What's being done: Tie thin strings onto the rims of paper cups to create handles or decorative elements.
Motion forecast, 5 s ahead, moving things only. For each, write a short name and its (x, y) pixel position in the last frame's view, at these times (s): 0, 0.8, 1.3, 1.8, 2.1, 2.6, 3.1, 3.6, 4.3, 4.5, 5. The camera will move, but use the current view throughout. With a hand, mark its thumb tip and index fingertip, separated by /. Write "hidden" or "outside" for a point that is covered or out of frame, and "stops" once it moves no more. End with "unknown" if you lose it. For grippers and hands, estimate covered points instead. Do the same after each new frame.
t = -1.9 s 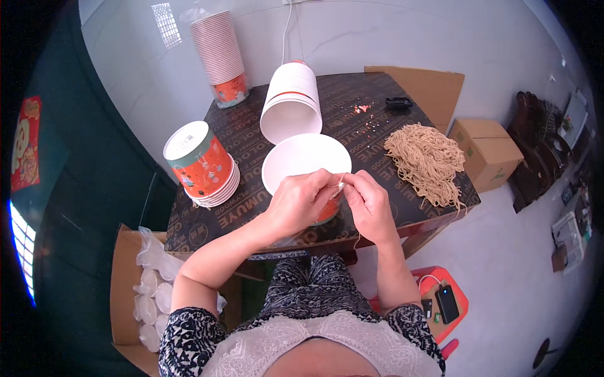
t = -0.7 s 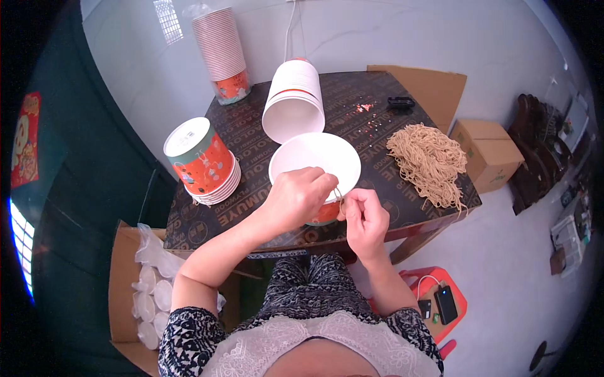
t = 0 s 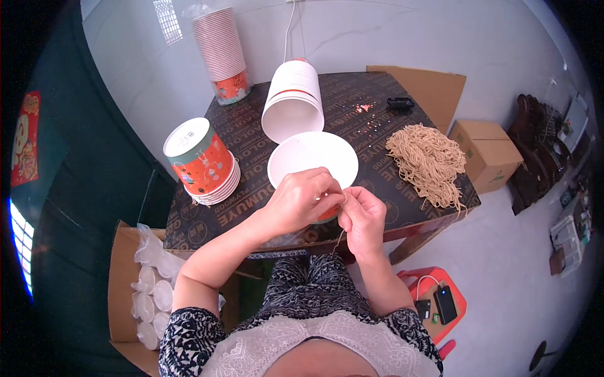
orange paper cup with white interior: (313, 164) (307, 161) (315, 176) (300, 175) (303, 173) (318, 175) (318, 175) (318, 175) (303, 180) (297, 183) (298, 183)
thin tan string: (343, 205) (344, 209) (360, 210) (369, 182) (366, 175) (350, 201) (357, 195) (346, 191) (349, 177) (344, 176) (345, 173)
left hand: (338, 198)/(330, 195) (322, 183)/(319, 183) (251, 177)/(277, 161) (308, 211)/(308, 203) (336, 191)/(347, 161) (341, 244)/(341, 217) (315, 247)/(315, 248) (298, 246)/(299, 245) (296, 211)/(296, 204) (299, 216)/(298, 206) (279, 203)/(285, 193)
right hand: (345, 192)/(338, 196) (358, 219)/(359, 214) (375, 208)/(371, 200) (390, 205)/(383, 194) (386, 243)/(353, 189) (395, 220)/(352, 180) (340, 231)/(331, 219) (315, 244)/(315, 239) (330, 220)/(331, 218) stops

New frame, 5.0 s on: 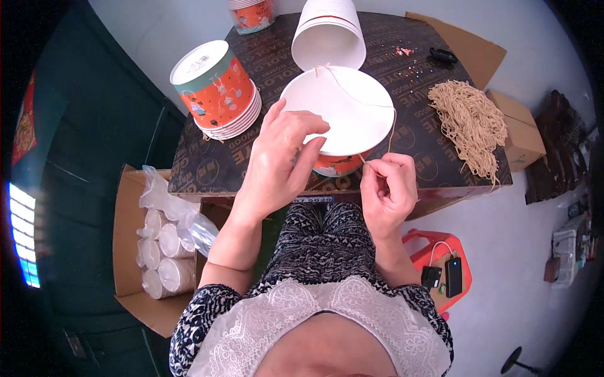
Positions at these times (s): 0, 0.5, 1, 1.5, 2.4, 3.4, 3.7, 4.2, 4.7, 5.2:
orange paper cup with white interior: (340, 118) (338, 112) (332, 105) (332, 107) (326, 92) (327, 89) (331, 90) (328, 91) (332, 97) (328, 94)
thin tan string: (394, 115) (383, 104) (379, 100) (378, 100) (375, 107) (363, 119) (368, 130) (368, 126) (366, 124) (365, 132)
left hand: (313, 140)/(323, 129) (340, 147)/(355, 137) (349, 148)/(372, 138) (349, 151)/(366, 146) (360, 135)/(360, 141) (361, 135)/(359, 133) (362, 138)/(361, 134) (363, 138)/(359, 133) (360, 131)/(354, 127) (356, 132)/(351, 129)
right hand: (366, 166)/(369, 164) (359, 160)/(363, 155) (368, 159)/(370, 154) (365, 161)/(369, 155) (373, 158)/(372, 154) (378, 132)/(376, 117) (374, 130)/(377, 125) (378, 130)/(378, 126) (372, 132)/(369, 123) (374, 139)/(381, 139)

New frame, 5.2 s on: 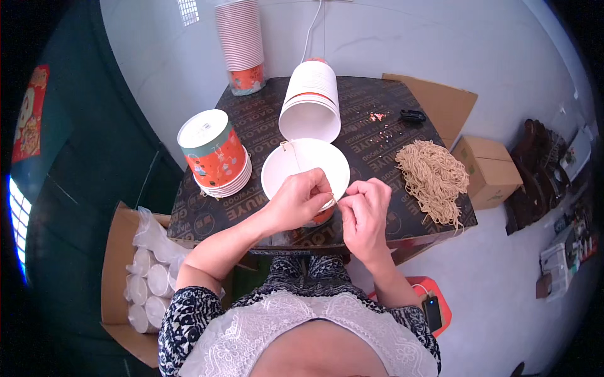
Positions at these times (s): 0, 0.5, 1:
thin tan string: (334, 199) (333, 193) (328, 188)
left hand: (328, 198)/(324, 196) (328, 192)/(326, 191) (319, 208)/(314, 205)

